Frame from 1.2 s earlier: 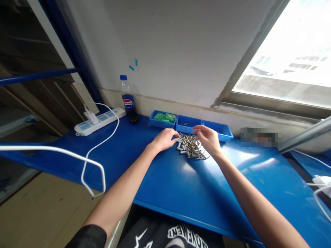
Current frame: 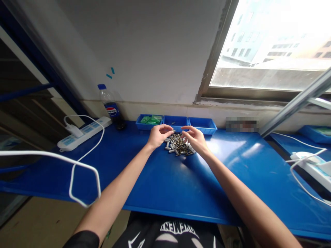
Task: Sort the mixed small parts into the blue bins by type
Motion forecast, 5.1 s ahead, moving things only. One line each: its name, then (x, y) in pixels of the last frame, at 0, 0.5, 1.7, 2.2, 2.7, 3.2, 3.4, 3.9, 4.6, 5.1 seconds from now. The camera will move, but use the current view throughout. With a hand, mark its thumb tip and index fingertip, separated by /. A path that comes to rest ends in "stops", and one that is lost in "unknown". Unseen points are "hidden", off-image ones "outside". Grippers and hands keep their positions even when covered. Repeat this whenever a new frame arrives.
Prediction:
silver metal sleeve: hidden hidden hidden (168, 131) (175, 135) (179, 136) (180, 125) hidden hidden hidden
silver metal sleeve: hidden hidden hidden hidden hidden hidden hidden (171, 133) (176, 137) (178, 124)
left hand: (174, 132)/(172, 130) (177, 138)/(175, 135) (167, 139)/(169, 139) (169, 132)/(168, 130) (175, 136)/(174, 133) (167, 136)/(168, 136) (167, 140)/(170, 138) (171, 133)/(172, 132) (177, 139)/(174, 133) (165, 138)/(173, 133)
right hand: (182, 132)/(181, 130) (179, 134)/(178, 133) (183, 135)/(183, 131) (183, 135)/(183, 130) (178, 137)/(177, 134) (178, 136)/(178, 133) (180, 135)/(181, 126) (181, 135)/(179, 132) (178, 137)/(176, 135) (179, 137)/(179, 126)

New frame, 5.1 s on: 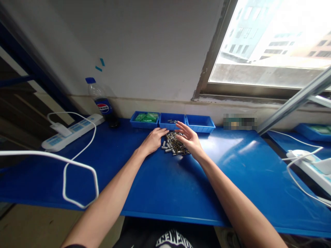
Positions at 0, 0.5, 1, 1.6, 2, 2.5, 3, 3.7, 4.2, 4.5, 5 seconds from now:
silver metal sleeve: hidden hidden hidden (164, 133) (170, 131) (173, 134) (175, 122) hidden hidden hidden hidden
left hand: (161, 136)/(170, 131) (163, 136)/(166, 134) (164, 138)/(168, 133) (165, 132)/(167, 130) (172, 134)/(168, 129) (174, 137)/(171, 132) (163, 137)/(166, 133) (169, 129)/(170, 128) (174, 135)/(174, 132) (172, 133)/(173, 134) (165, 137)/(172, 134)
right hand: (176, 135)/(176, 124) (176, 136)/(175, 129) (176, 136)/(175, 130) (177, 136)/(176, 130) (178, 133)/(176, 130) (175, 136)/(174, 134) (178, 134)/(179, 124) (177, 135)/(176, 130) (174, 137)/(172, 135) (175, 136)/(174, 135) (178, 134)/(177, 126)

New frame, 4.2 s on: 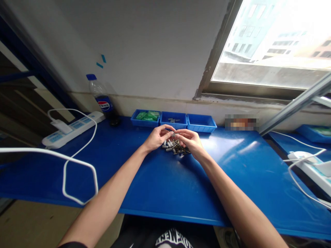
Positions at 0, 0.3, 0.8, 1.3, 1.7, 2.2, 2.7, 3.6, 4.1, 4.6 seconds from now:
small dark screw: hidden hidden hidden hidden (168, 129) (175, 132) hidden hidden hidden hidden
left hand: (175, 133)/(175, 131) (173, 132)/(174, 133) (166, 136)/(173, 133) (165, 135)/(168, 134) (168, 131)/(170, 127) (174, 134)/(173, 130) (165, 136)/(168, 133) (161, 135)/(167, 130) (162, 134)/(168, 130) (170, 135)/(173, 130)
right hand: (176, 136)/(174, 134) (176, 135)/(175, 134) (179, 133)/(179, 125) (180, 133)/(178, 128) (181, 131)/(180, 128) (179, 133)/(178, 133) (188, 128)/(190, 123) (185, 131)/(184, 128) (184, 131)/(183, 128) (181, 133)/(180, 129)

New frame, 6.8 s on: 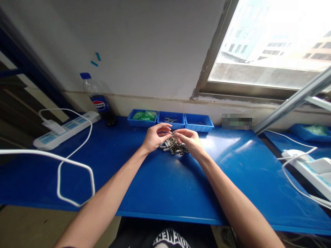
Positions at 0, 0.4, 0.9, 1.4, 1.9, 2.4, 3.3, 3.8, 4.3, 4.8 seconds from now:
small dark screw: hidden hidden hidden (161, 129) (172, 132) hidden hidden hidden hidden hidden
small dark screw: hidden hidden hidden hidden hidden hidden (169, 133) (189, 126) hidden hidden
left hand: (174, 136)/(172, 127) (165, 135)/(168, 133) (162, 134)/(167, 131) (162, 131)/(166, 127) (171, 133)/(170, 126) (162, 138)/(164, 139) (170, 135)/(169, 132) (162, 134)/(171, 131) (163, 134)/(166, 134) (161, 131)/(166, 129)
right hand: (175, 134)/(174, 132) (186, 128)/(187, 119) (184, 130)/(183, 124) (183, 131)/(182, 125) (175, 134)/(173, 133) (187, 128)/(187, 123) (179, 132)/(177, 129) (188, 127)/(189, 124) (188, 129)/(187, 126) (187, 130)/(185, 127)

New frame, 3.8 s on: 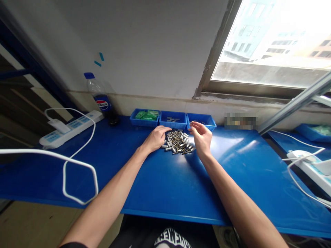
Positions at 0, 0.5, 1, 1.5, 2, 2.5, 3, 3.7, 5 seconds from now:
small dark screw: hidden hidden (164, 130) (174, 132) hidden hidden hidden hidden hidden
left hand: (164, 134)/(173, 131) (165, 133)/(168, 134) (163, 131)/(168, 128) (169, 128)/(169, 124) (166, 136)/(168, 132) (167, 133)/(171, 128) (171, 134)/(174, 127) (166, 137)/(168, 139) (172, 137)/(174, 137)
right hand: (190, 126)/(191, 124) (190, 129)/(189, 126) (190, 130)/(188, 127) (176, 134)/(176, 130) (186, 129)/(191, 119) (182, 132)/(181, 128) (178, 133)/(176, 131) (189, 130)/(191, 121) (183, 130)/(183, 126)

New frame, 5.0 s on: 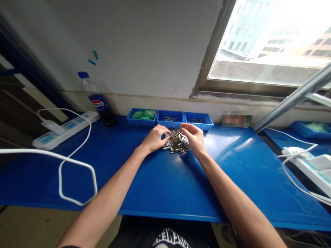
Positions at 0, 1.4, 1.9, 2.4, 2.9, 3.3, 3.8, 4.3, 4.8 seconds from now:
left hand: (170, 137)/(172, 136) (171, 131)/(171, 129) (172, 136)/(172, 133) (170, 139)/(172, 138) (173, 132)/(170, 127) (173, 133)/(174, 129) stops
right hand: (181, 129)/(181, 125) (178, 130)/(176, 128) (178, 130)/(176, 129) (184, 126)/(184, 121) (181, 128)/(179, 127) (180, 129)/(179, 128) (190, 126)/(189, 122) (188, 127)/(187, 124) (180, 130)/(179, 130)

